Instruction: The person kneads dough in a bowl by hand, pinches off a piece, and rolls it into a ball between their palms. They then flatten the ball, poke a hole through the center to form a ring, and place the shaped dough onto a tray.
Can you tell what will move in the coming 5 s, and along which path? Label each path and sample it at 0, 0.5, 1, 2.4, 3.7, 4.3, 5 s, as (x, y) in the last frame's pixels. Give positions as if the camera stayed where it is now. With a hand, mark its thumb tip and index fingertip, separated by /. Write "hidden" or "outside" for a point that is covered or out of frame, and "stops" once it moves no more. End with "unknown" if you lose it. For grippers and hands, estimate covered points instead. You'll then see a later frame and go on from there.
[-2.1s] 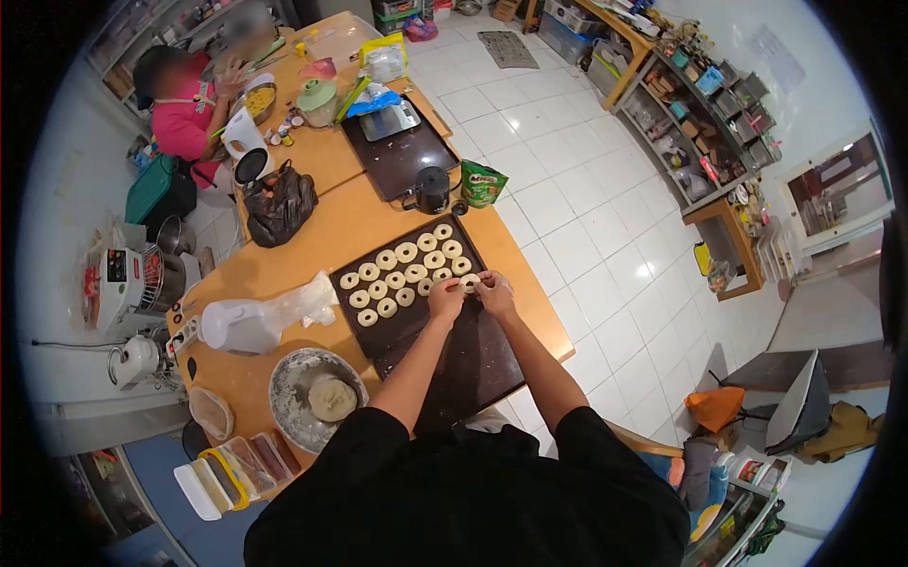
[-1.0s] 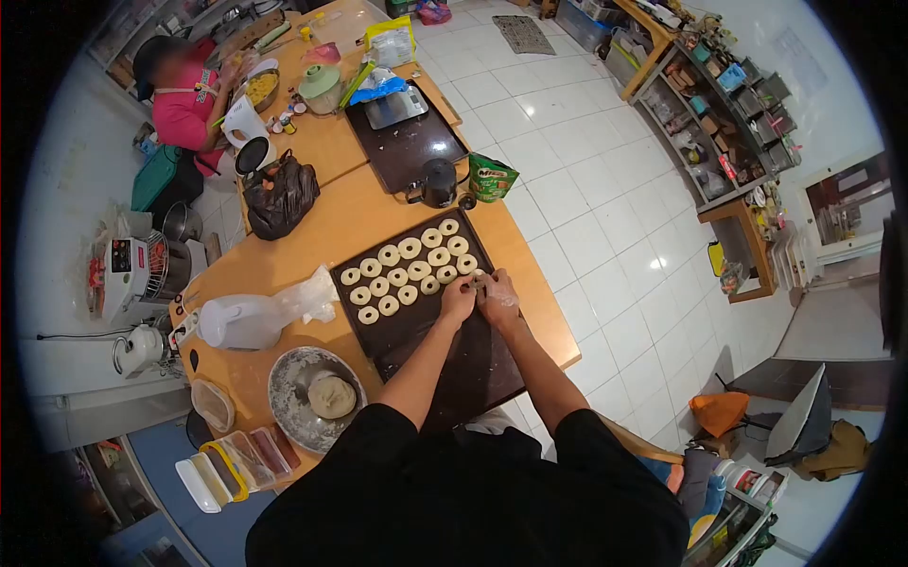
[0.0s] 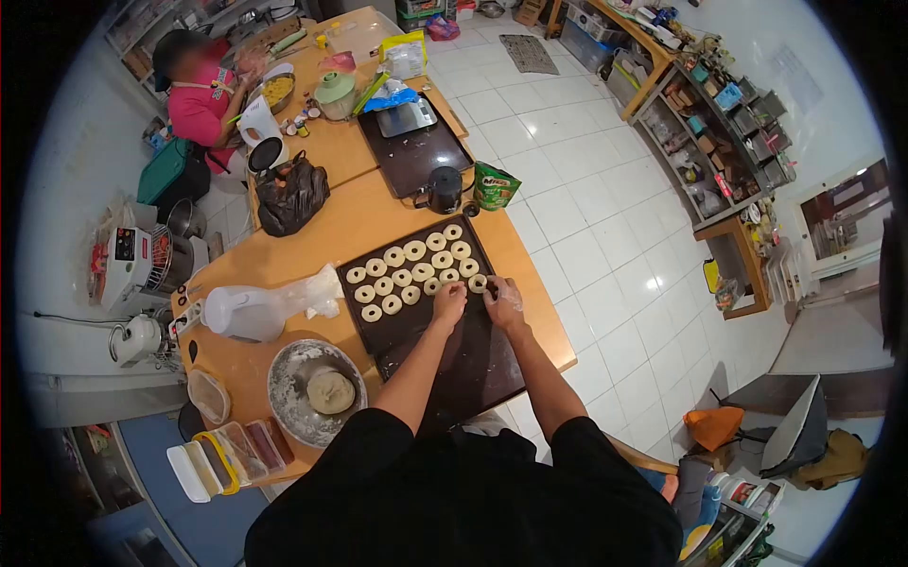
left hand: (463, 286)/(464, 282) (426, 299)/(430, 293) (342, 347)/(342, 338) (320, 396)/(316, 385) (323, 396)/(315, 379) (320, 391)/(310, 375) (304, 390)/(301, 377)
right hand: (487, 288)/(491, 274) (454, 298)/(458, 282) (362, 343)/(362, 324) (336, 402)/(317, 378) (331, 399)/(326, 373) (329, 392)/(323, 365) (332, 393)/(317, 355)

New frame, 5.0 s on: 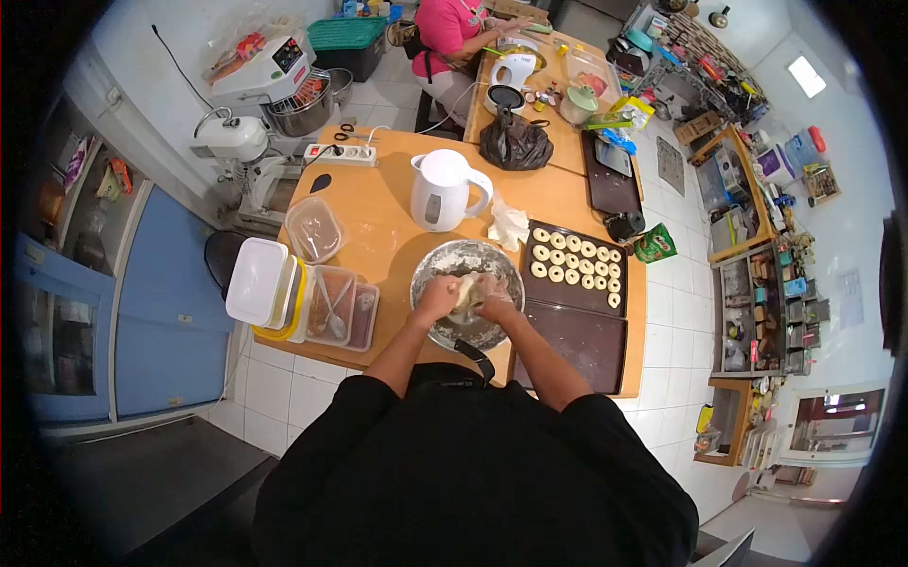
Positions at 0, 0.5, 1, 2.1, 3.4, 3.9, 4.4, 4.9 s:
large lump of dough: (467, 292) (473, 287) (471, 278) (487, 281) (481, 280) (488, 276) (491, 280) (487, 274)
left hand: (457, 289)/(459, 277) (462, 296)/(463, 271) (468, 275)/(458, 259) (468, 250)/(489, 257) (457, 244)/(483, 250) (458, 240)/(473, 246) (472, 239)/(499, 246) (455, 236)/(472, 240)
right hand: (472, 309)/(480, 270) (486, 295)/(484, 272) (480, 283)/(491, 269) (505, 257)/(487, 257) (508, 251)/(506, 250) (488, 258)/(506, 250) (514, 250)/(489, 249) (514, 248)/(506, 248)

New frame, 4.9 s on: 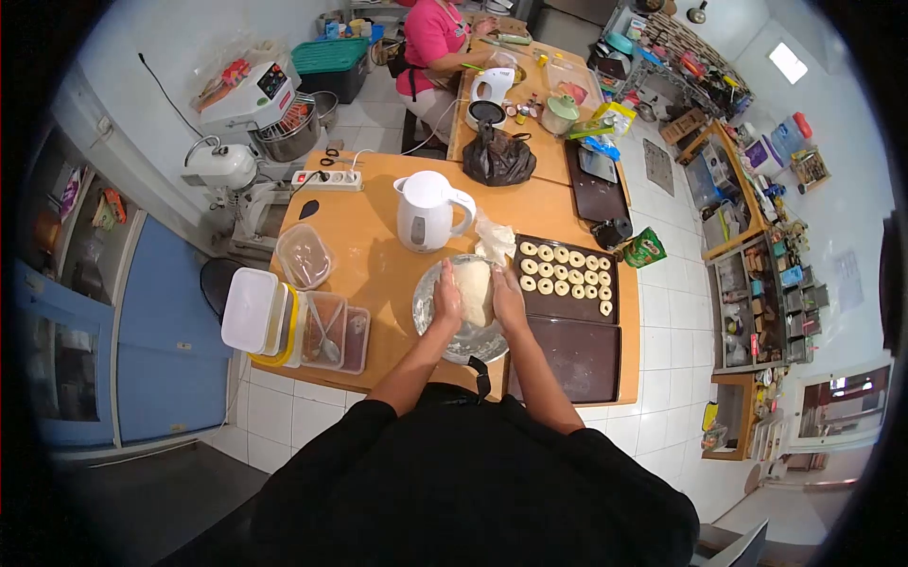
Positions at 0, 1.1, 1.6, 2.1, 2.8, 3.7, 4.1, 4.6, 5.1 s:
large lump of dough: (472, 292) (489, 295) (472, 298) (467, 304) (465, 296) (481, 307) (470, 310) (464, 302) (470, 287)
left hand: (438, 257)/(456, 260) (465, 261)/(495, 265) (449, 264)/(465, 279) (447, 262)/(466, 270) (452, 267)/(465, 277) (464, 270)/(474, 275) (454, 266)/(482, 263) (439, 268)/(466, 273) (439, 268)/(464, 268)
right hand: (498, 265)/(491, 265) (500, 265)/(479, 265) (486, 267)/(481, 264) (480, 265)/(465, 276) (481, 284)/(480, 274) (489, 275)/(472, 280) (489, 263)/(472, 272) (493, 265)/(493, 259) (455, 282)/(473, 272)

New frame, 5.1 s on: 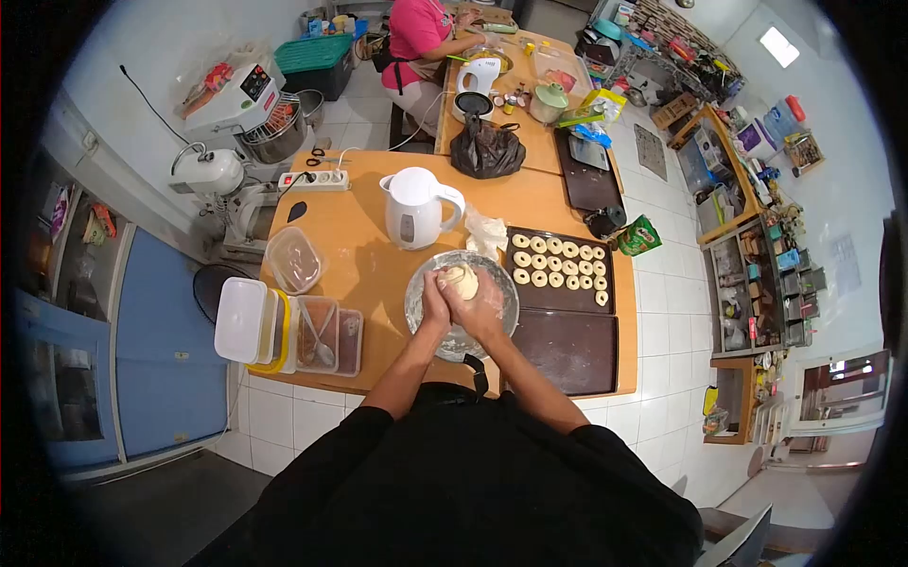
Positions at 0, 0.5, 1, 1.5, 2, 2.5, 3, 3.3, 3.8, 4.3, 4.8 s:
large lump of dough: (461, 285) (468, 302) (476, 303) (458, 288) (466, 288) (462, 283) (480, 286) (472, 286) (481, 296) (475, 295) (486, 300)
left hand: (429, 266)/(455, 265) (444, 265)/(466, 266) (449, 266)/(472, 267) (431, 256)/(459, 254) (437, 262)/(447, 261) (424, 252)/(445, 252) (450, 256)/(455, 249) (444, 250)/(457, 257) (452, 249)/(466, 257) (458, 254)/(473, 260) (478, 264)/(503, 268)
right hand: (445, 281)/(463, 270) (479, 265)/(466, 273) (499, 263)/(472, 264) (465, 285)/(511, 246) (449, 307)/(486, 274) (459, 295)/(488, 272) (481, 277)/(490, 268) (478, 267)/(484, 263) (504, 250)/(482, 261) (499, 252)/(482, 247) (539, 237)/(538, 225)

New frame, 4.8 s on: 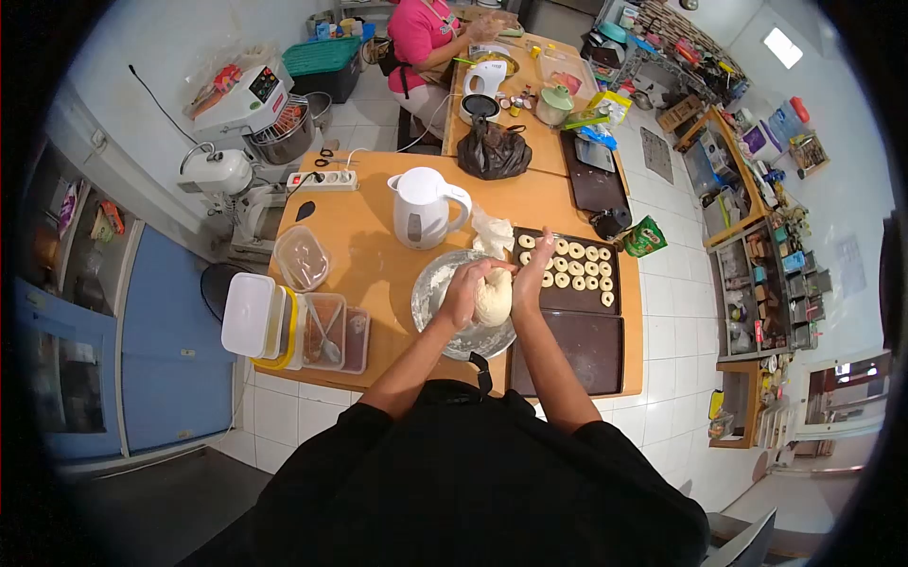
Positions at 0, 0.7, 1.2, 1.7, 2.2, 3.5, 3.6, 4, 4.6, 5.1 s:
large lump of dough: (492, 296) (491, 279) (484, 286) (478, 289) (482, 289) (479, 275) (476, 274) (475, 280) (466, 281) (471, 286)
left hand: (484, 260)/(509, 265) (458, 256)/(487, 252) (454, 252)/(476, 255) (436, 242)/(449, 265) (452, 249)/(467, 265) (448, 245)/(466, 248) (464, 247)/(475, 244) (460, 256)/(455, 253) (450, 255)/(452, 257) (450, 248)/(469, 251)
right hand: (544, 235)/(543, 224) (496, 286)/(515, 266) (491, 275)/(505, 259) (504, 252)/(489, 253) (512, 229)/(481, 262) (473, 286)/(496, 252) (476, 289)/(491, 251) (496, 280)/(497, 257) (473, 260)/(475, 253) (494, 247)/(476, 251)

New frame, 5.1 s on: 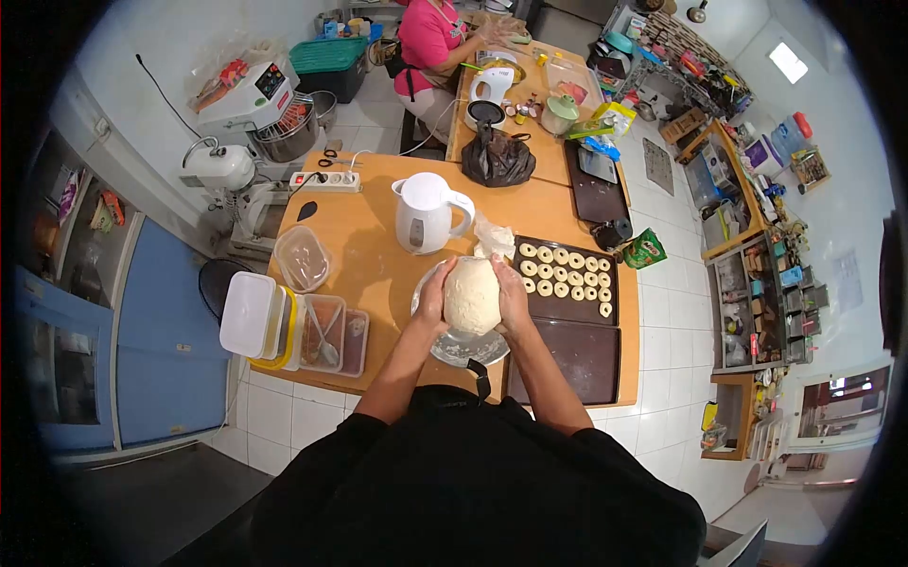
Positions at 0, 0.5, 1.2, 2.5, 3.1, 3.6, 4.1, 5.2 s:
large lump of dough: (472, 295) (481, 304) (469, 306) (472, 295) (489, 309) (488, 314) (456, 301) (477, 289)
left hand: (454, 256)/(472, 259) (462, 263)/(470, 248) (447, 267)/(482, 274) (438, 259)/(453, 269) (470, 260)/(482, 269) (462, 269)/(502, 269) (418, 278)/(451, 272) (435, 259)/(454, 260)
right hand: (497, 256)/(479, 260) (496, 272)/(485, 282) (533, 267)/(535, 246) (486, 275)/(489, 270) (513, 269)/(492, 274) (529, 251)/(505, 237) (443, 320)/(476, 279) (484, 271)/(494, 262)

